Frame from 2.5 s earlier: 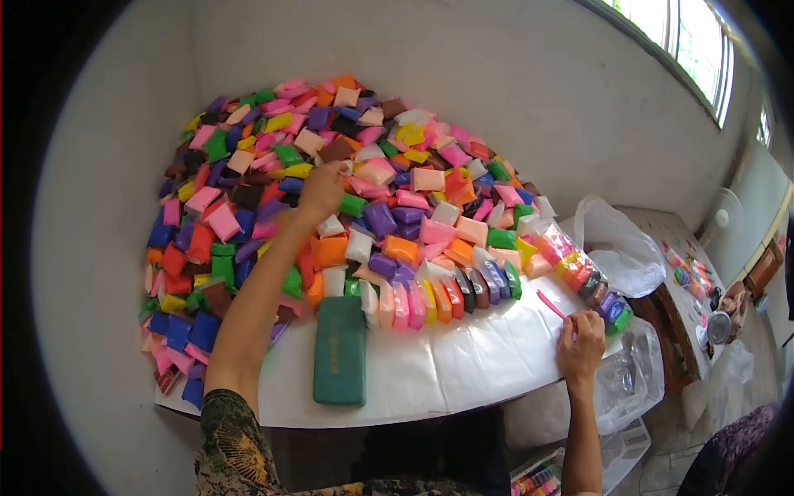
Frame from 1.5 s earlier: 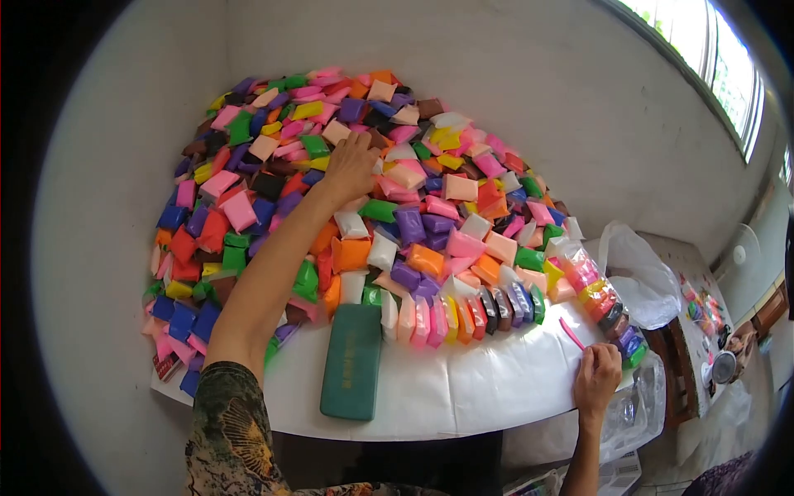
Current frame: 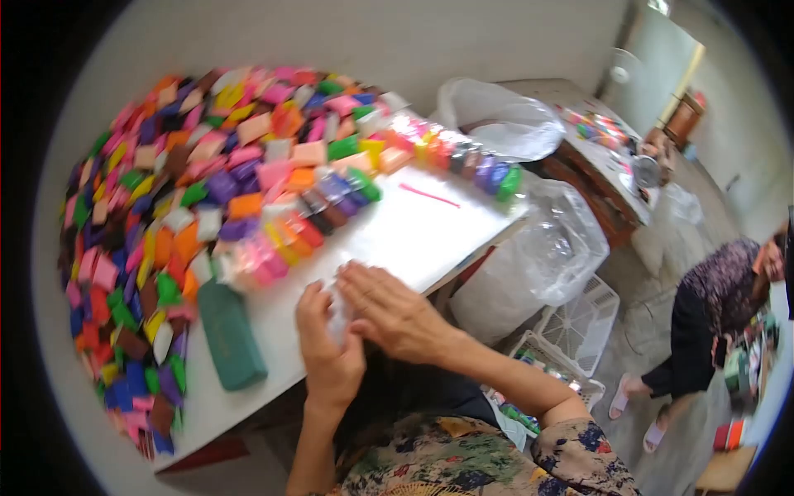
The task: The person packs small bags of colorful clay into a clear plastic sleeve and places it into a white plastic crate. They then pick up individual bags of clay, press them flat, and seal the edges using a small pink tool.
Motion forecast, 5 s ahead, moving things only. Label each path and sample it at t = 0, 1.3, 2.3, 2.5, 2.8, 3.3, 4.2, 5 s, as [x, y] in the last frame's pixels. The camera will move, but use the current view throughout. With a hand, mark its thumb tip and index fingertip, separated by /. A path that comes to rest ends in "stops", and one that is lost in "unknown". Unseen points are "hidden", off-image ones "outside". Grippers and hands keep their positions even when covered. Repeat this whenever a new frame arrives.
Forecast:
white clay bag: [336, 312] hidden hidden hidden [322, 281] [324, 281] [354, 287] [353, 291]
left hand: [346, 323]/[327, 289] [326, 271]/[333, 264] [320, 269]/[329, 257] [318, 269]/[328, 257] [297, 265]/[311, 252] [304, 269]/[314, 258] [339, 312]/[329, 307] [332, 312]/[325, 309]
right hand: [354, 327]/[343, 282] [340, 318]/[355, 274] [337, 316]/[352, 275] [336, 316]/[350, 276] [335, 322]/[343, 280] [338, 319]/[342, 281] [367, 310]/[381, 299] [368, 314]/[377, 301]

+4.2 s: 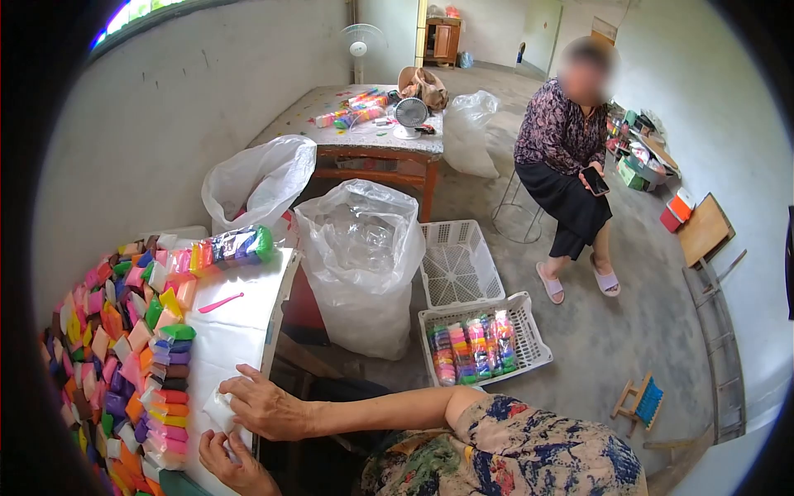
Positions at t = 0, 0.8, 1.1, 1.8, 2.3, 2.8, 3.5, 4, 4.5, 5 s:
white clay bag: [221, 412] [223, 415] [222, 415] [219, 415] [221, 416] [207, 427] [188, 450] [188, 479] [179, 476] [179, 475]
left hand: [227, 435]/[221, 437] [224, 439]/[221, 440] [223, 439]/[221, 439] [225, 438]/[223, 442] [225, 440]/[224, 442] [220, 454]/[214, 450] outside/[185, 495] outside outside outside
right hand: [238, 421]/[237, 407] [242, 423]/[237, 410] [239, 417]/[237, 408] [239, 422]/[235, 410] [242, 419]/[234, 410] [236, 411]/[231, 404] [199, 465]/[189, 447] [208, 479]/[182, 467] [198, 480]/[180, 470] [204, 466]/[187, 457]

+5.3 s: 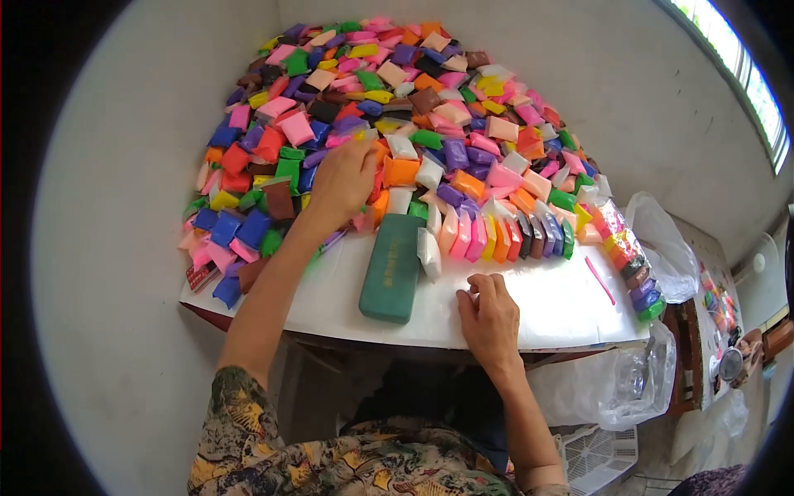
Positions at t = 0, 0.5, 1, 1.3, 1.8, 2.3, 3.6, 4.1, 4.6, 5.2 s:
orange clay bag: [378, 151] [386, 147] [502, 286] [501, 298] [484, 298] [497, 297] [568, 290] stops
peach clay bag: [434, 201] [434, 201] [434, 201] [434, 201] [434, 201] [434, 201] [434, 201] [434, 201] [436, 201] [491, 226]
left hand: [372, 158]/[372, 147] [375, 149]/[375, 138] [498, 302]/[511, 287] [490, 325]/[509, 301] [471, 307]/[484, 293] [487, 319]/[484, 308] [417, 180]/[416, 177] [422, 188]/[428, 188] [422, 196]/[426, 187] [447, 214]/[460, 196]
right hand: [461, 296]/[471, 283] [460, 299]/[470, 287] [542, 301]/[546, 290] [541, 318]/[548, 297] [483, 324]/[494, 285] [509, 321]/[526, 309] [587, 313]/[592, 306] stops

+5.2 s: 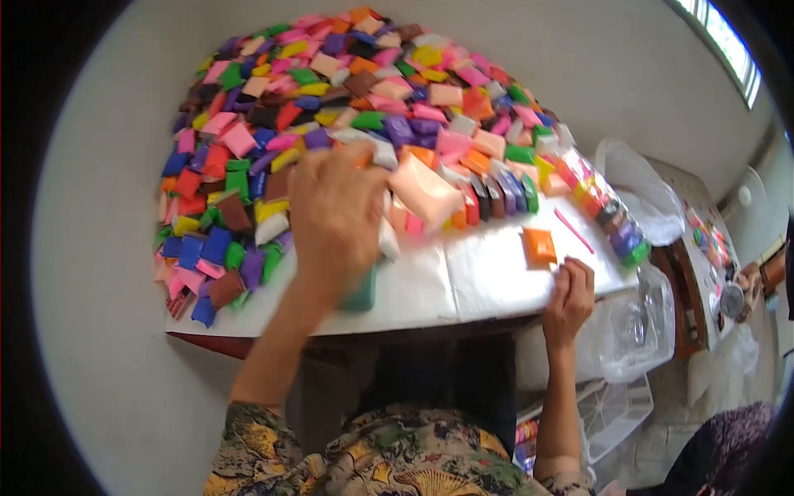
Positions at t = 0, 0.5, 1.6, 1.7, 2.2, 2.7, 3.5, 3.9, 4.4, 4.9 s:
peach clay bag: [424, 192] [459, 279] [472, 270] [465, 271] [477, 278] [477, 277] [465, 269] [409, 240] [401, 233] [395, 232]
left hand: [376, 190]/[383, 169] [450, 307]/[453, 292] [450, 276]/[446, 261] [452, 276]/[449, 266] [452, 289]/[450, 286] [454, 298]/[456, 292] [445, 312]/[443, 296] [387, 304]/[394, 292] [339, 271]/[340, 261] [341, 272]/[340, 261]
right hand: [567, 272]/[565, 265] [465, 301]/[473, 266] [477, 293]/[492, 247] [469, 296]/[476, 255] [480, 308]/[496, 296] [487, 302]/[493, 301] [452, 290]/[472, 260] [414, 266]/[420, 230] [409, 254]/[413, 224] [409, 252]/[410, 225]

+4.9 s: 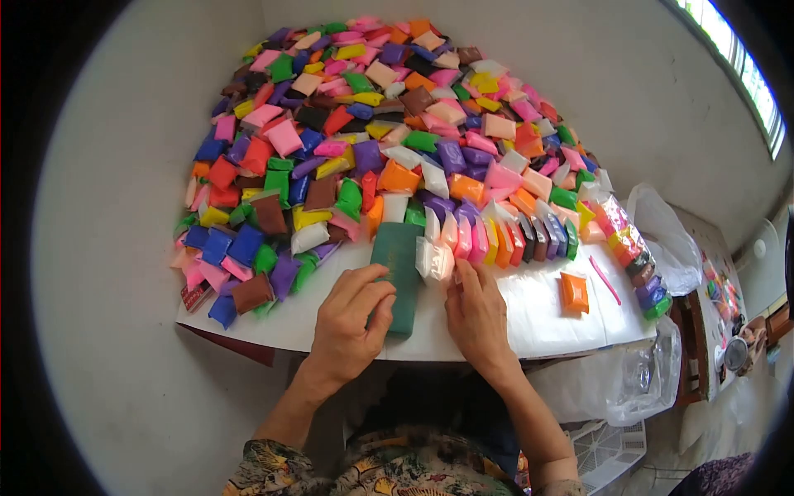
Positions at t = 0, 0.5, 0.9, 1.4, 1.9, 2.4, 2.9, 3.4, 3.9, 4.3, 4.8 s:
light pink clay bag: hidden hidden hidden hidden [500, 275] [520, 334] [510, 332] [523, 336] [524, 332] [528, 332] [530, 333]
left hand: [389, 300]/[390, 290] [398, 244]/[395, 235] [344, 106]/[343, 101] [322, 83]/[320, 75] [459, 278]/[471, 255] [505, 322]/[520, 295] [481, 318]/[503, 305] [498, 353]/[499, 334] [501, 353]/[502, 345] [503, 354]/[505, 348] [500, 360]/[504, 347]
right hand: [454, 286]/[459, 260] [455, 298]/[468, 266] [467, 316]/[474, 290] [465, 315]/[472, 294] [527, 304]/[534, 269] [509, 347]/[534, 315] [495, 351]/[512, 312] [515, 362]/[545, 322] [529, 354]/[537, 350] [531, 357]/[538, 352] [519, 340]/[545, 320]

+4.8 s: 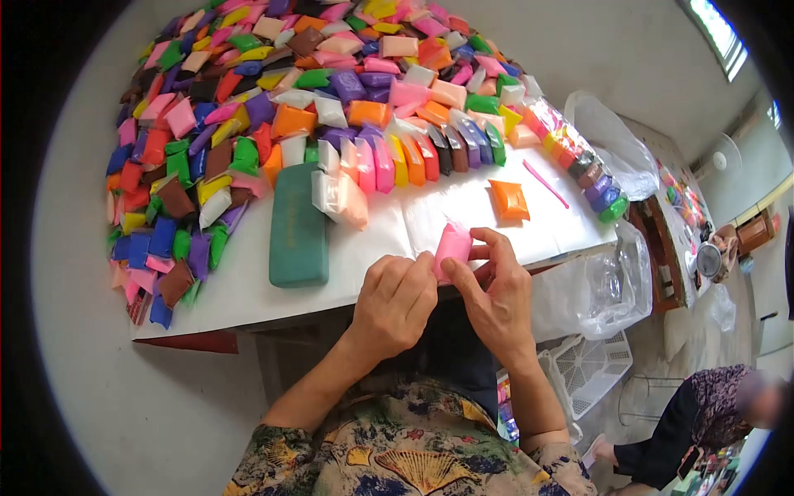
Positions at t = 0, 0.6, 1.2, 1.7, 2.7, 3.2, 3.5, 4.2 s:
light pink clay bag: [453, 250] [370, 198] [370, 194] [370, 193] [365, 190] [371, 193] stops
hot pink clay bag: [222, 113] [222, 113] [222, 113] [222, 113] [222, 113] [222, 113] [222, 113] [346, 133]
left hand: [428, 288]/[429, 273] [372, 277]/[371, 254] [317, 264]/[286, 220] [322, 268]/[293, 225] [326, 266]/[293, 226] [306, 252]/[265, 211] [242, 137]/[239, 125] [330, 174]/[335, 126]
right hand: [445, 261]/[474, 234] [386, 226]/[385, 177] [386, 224]/[383, 185] [387, 221]/[382, 184] [372, 219]/[379, 190] [379, 237]/[390, 194] [405, 246]/[412, 209] [461, 219]/[458, 195]

